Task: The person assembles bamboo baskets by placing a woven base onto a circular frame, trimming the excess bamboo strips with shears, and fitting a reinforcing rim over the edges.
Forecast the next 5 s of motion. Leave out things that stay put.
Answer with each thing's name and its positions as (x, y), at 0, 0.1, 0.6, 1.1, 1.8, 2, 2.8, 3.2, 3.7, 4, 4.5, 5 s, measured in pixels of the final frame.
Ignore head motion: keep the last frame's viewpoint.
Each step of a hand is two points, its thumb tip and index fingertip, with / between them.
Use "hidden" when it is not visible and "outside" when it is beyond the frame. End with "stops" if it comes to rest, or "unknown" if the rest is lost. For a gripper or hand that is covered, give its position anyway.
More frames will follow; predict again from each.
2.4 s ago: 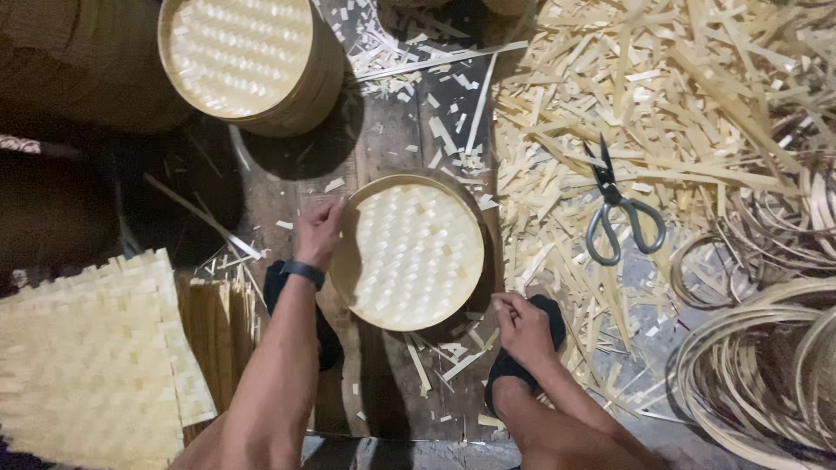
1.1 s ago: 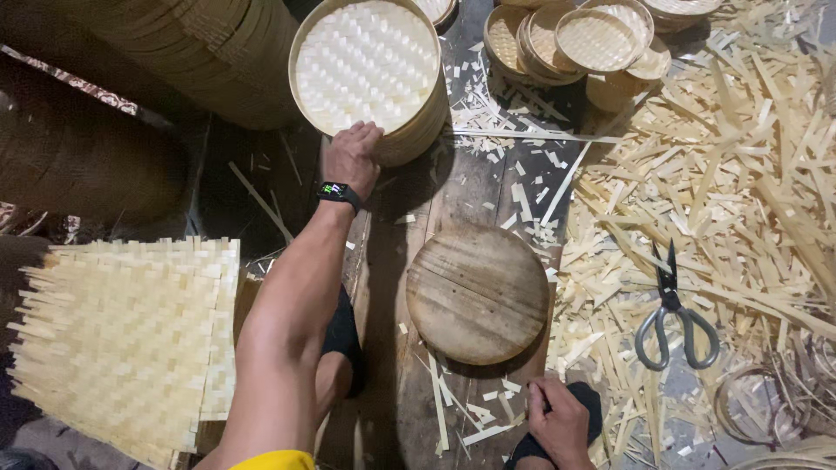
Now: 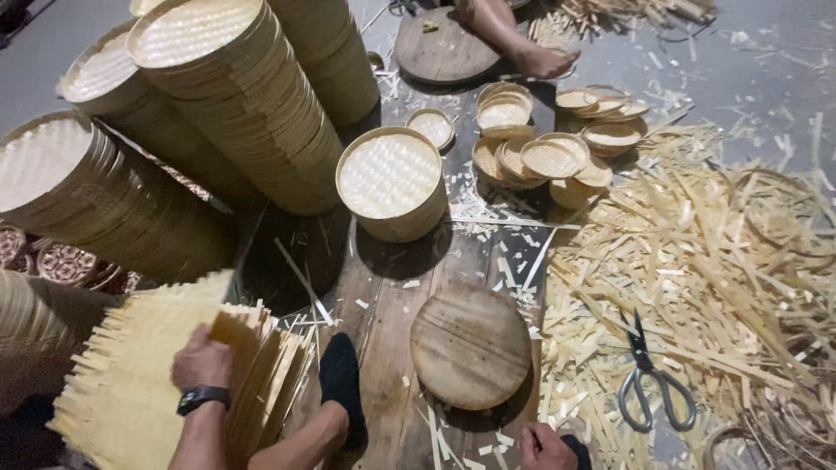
square woven bamboo mat: (141, 366) (129, 361) (176, 266) (111, 361) (473, 349) (477, 341) (502, 356) (506, 359) (512, 350) stops
square woven bamboo mat: hidden hidden hidden (219, 334) (309, 304) stops
left hand: (212, 338)/(209, 332) (197, 327)/(198, 320) (229, 351)/(229, 345) (361, 406)/(361, 399) (480, 434)/(491, 415) (423, 359)/(405, 335) (407, 350)/(397, 347) (409, 338)/(386, 324) (385, 317)/(364, 315) (384, 320)/(366, 319) (381, 320)/(367, 317) (376, 320)/(365, 316)
right hand: (526, 429)/(527, 427) (525, 427)/(527, 425) (532, 425)/(534, 423) (528, 430)/(533, 427) (548, 380)/(538, 379) (531, 374)/(533, 375) (552, 396)/(561, 393) outside outside (784, 437)/(772, 388) outside outside

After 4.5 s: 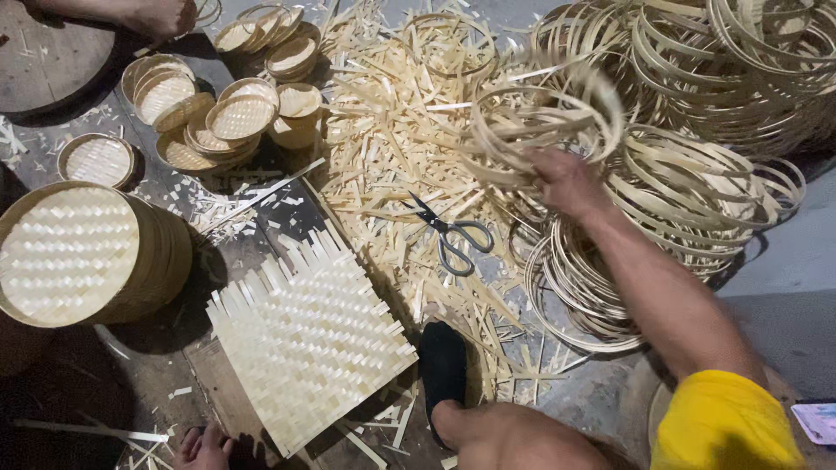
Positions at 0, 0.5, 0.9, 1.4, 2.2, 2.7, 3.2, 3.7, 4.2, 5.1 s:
bunch of bamboo hoops: (546, 134) (639, 68) (659, 165) (677, 169) (626, 196) stops
single bamboo hoop: hidden hidden hidden hidden (477, 124) (380, 403) (393, 425) (384, 409) (304, 311) (294, 306)
left hand: (210, 410)/(197, 419) (208, 413)/(196, 419) (207, 416)/(200, 417) (188, 408)/(194, 400) (298, 318)/(275, 293) (257, 342)/(290, 344) (234, 340)/(272, 391) (257, 323)/(308, 356) (182, 338)/(212, 346) (205, 355)/(228, 374)
right hand: (531, 177)/(514, 160) (597, 143)/(590, 127) (652, 189)/(676, 153) (686, 196)/(704, 176) (477, 195)/(472, 199) (286, 352)/(298, 335) (269, 402)/(287, 373) (293, 363)/(295, 343) (366, 226)/(358, 246) (350, 221)/(357, 247)

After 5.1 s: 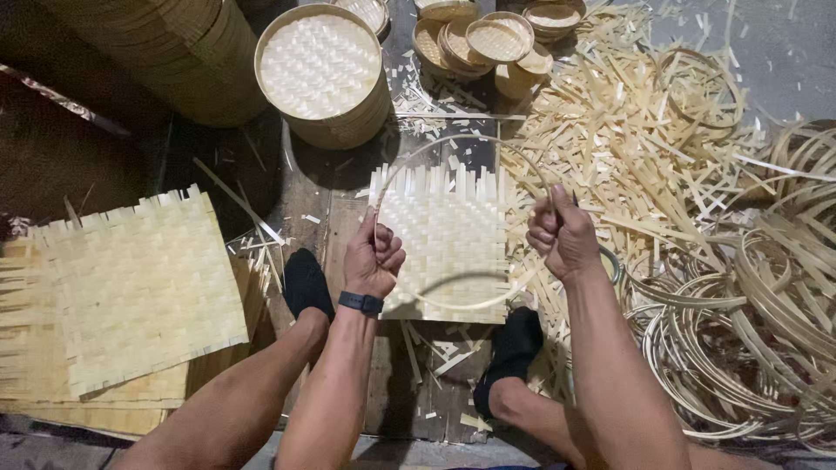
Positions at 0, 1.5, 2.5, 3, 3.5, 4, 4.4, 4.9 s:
square woven bamboo mat: (440, 245) (440, 245) (440, 245) (440, 245) (440, 245) (420, 246) (423, 255) (426, 252)
single bamboo hoop: (461, 222) (440, 244) (423, 265) (424, 265) (416, 267) (424, 265) stops
left hand: (367, 212)/(376, 237) (342, 228)/(360, 238) (363, 266)/(353, 263) (362, 265)/(354, 264) (359, 271)/(349, 268) (414, 212)/(413, 208) stops
right hand: (560, 186)/(546, 211) (516, 213)/(503, 226) (481, 266)/(488, 260) (483, 267)/(490, 265) (464, 271)/(479, 253) (418, 337)/(398, 286) (421, 335)/(427, 342) (417, 331)/(420, 352)

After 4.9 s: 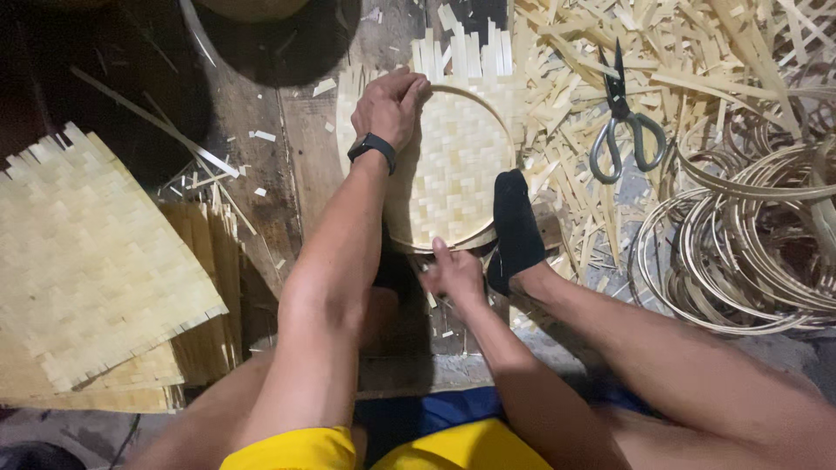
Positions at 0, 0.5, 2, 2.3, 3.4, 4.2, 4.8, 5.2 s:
square woven bamboo mat: (440, 150) (441, 161) (483, 150) (483, 153) (473, 170) (437, 195) (430, 199) (436, 156)
single bamboo hoop: (441, 167) (449, 179) (472, 169) (474, 168) (460, 173) (433, 191) (436, 195) (430, 152)
left hand: (422, 85)/(421, 82) (425, 95)/(427, 91) (464, 88)/(460, 79) (469, 87)/(467, 73) (459, 74)/(449, 82) (420, 73)/(415, 72) (368, 124)/(371, 142) (409, 109)/(367, 118)
right hand: (434, 243)/(438, 263) (425, 248)/(417, 202) (437, 201)/(437, 189) (438, 195)/(437, 185) (490, 97)/(475, 90) (444, 102)/(446, 89) (390, 117)/(402, 112) (743, 140)/(741, 149)

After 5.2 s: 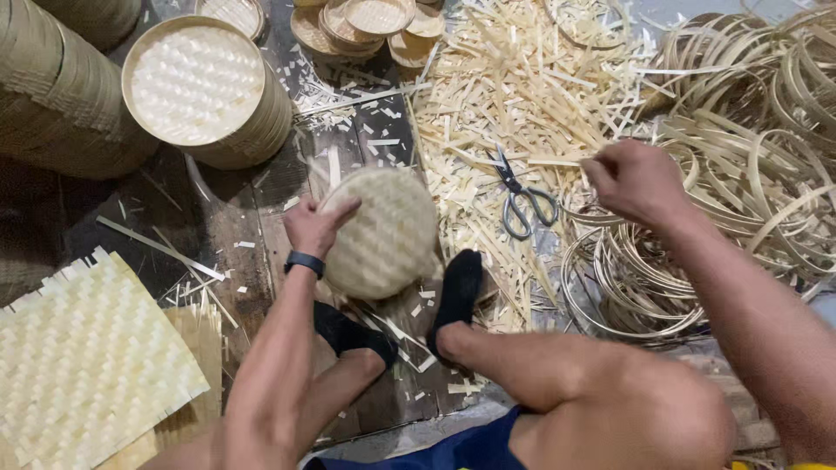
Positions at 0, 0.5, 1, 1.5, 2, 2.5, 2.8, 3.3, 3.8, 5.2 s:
square woven bamboo mat: (379, 232) (361, 247) (355, 237) (361, 256) (381, 262) (386, 267) (387, 268) (385, 268) (393, 264) (381, 264)
round wooden mold: hidden (366, 259) (360, 243) (366, 255) (383, 261) (391, 266) (390, 268) (390, 266) (396, 265) (383, 266)
single bamboo hoop: (376, 232) (366, 261) (361, 245) (366, 257) (383, 261) (391, 266) (389, 268) (388, 267) (394, 265) (382, 266)
metal shears: (517, 192) (510, 211) (511, 236) (479, 230) (464, 251) (446, 237) (455, 239) (456, 240) (441, 232) (443, 234)
left hand: (353, 202)/(323, 215) (351, 321)/(348, 294) (398, 268)/(340, 210) (406, 282)/(354, 228) (405, 297)/(380, 233) (403, 307)/(396, 236) (389, 316)/(406, 244) (422, 286)/(365, 235) (404, 306)/(393, 232) (406, 295)/(367, 229)
right hand: (585, 171)/(593, 179) (508, 248)/(529, 226) (511, 272)/(518, 270) (448, 252)/(451, 249) (462, 259)/(481, 255) (453, 244)/(478, 235) (454, 247)/(484, 237) (460, 248)/(484, 236) (453, 240)/(474, 229) (458, 237)/(469, 232)

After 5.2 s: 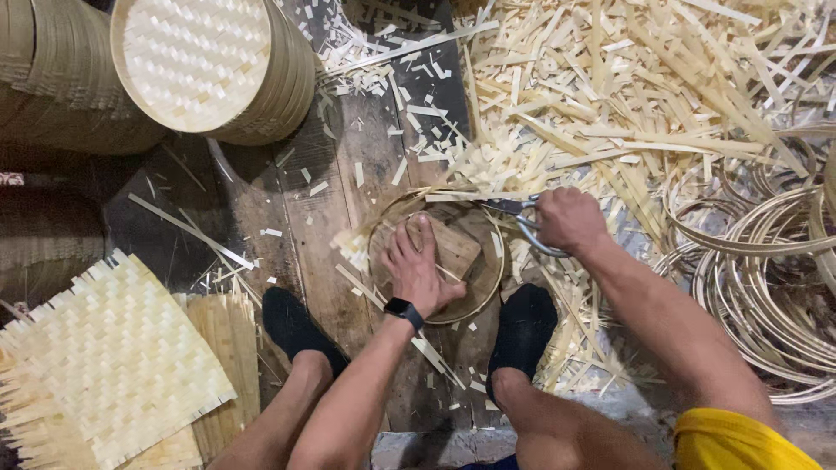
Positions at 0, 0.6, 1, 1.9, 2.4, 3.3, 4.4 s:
round wooden mold: (438, 256) (439, 261) (424, 261) (432, 262) (428, 268) (427, 272) (426, 281)
single bamboo hoop: (436, 256) (439, 261) (422, 261) (429, 262) (425, 268) (424, 272) (426, 279)
metal shears: (516, 209) (502, 209) (505, 218) (488, 213) (500, 215) (523, 202) (581, 192)
left hand: (462, 287)/(420, 214) (436, 306)/(456, 225) (461, 275)/(390, 220) (447, 305)/(433, 219) (427, 312)/(447, 235) (436, 313)/(470, 253) (397, 203)/(390, 198)
right hand: (534, 219)/(550, 211) (518, 224)/(533, 216) (516, 231)/(531, 216) (502, 230)/(527, 210) (513, 227)/(536, 221) (536, 222)/(548, 212) (481, 275)/(507, 266)

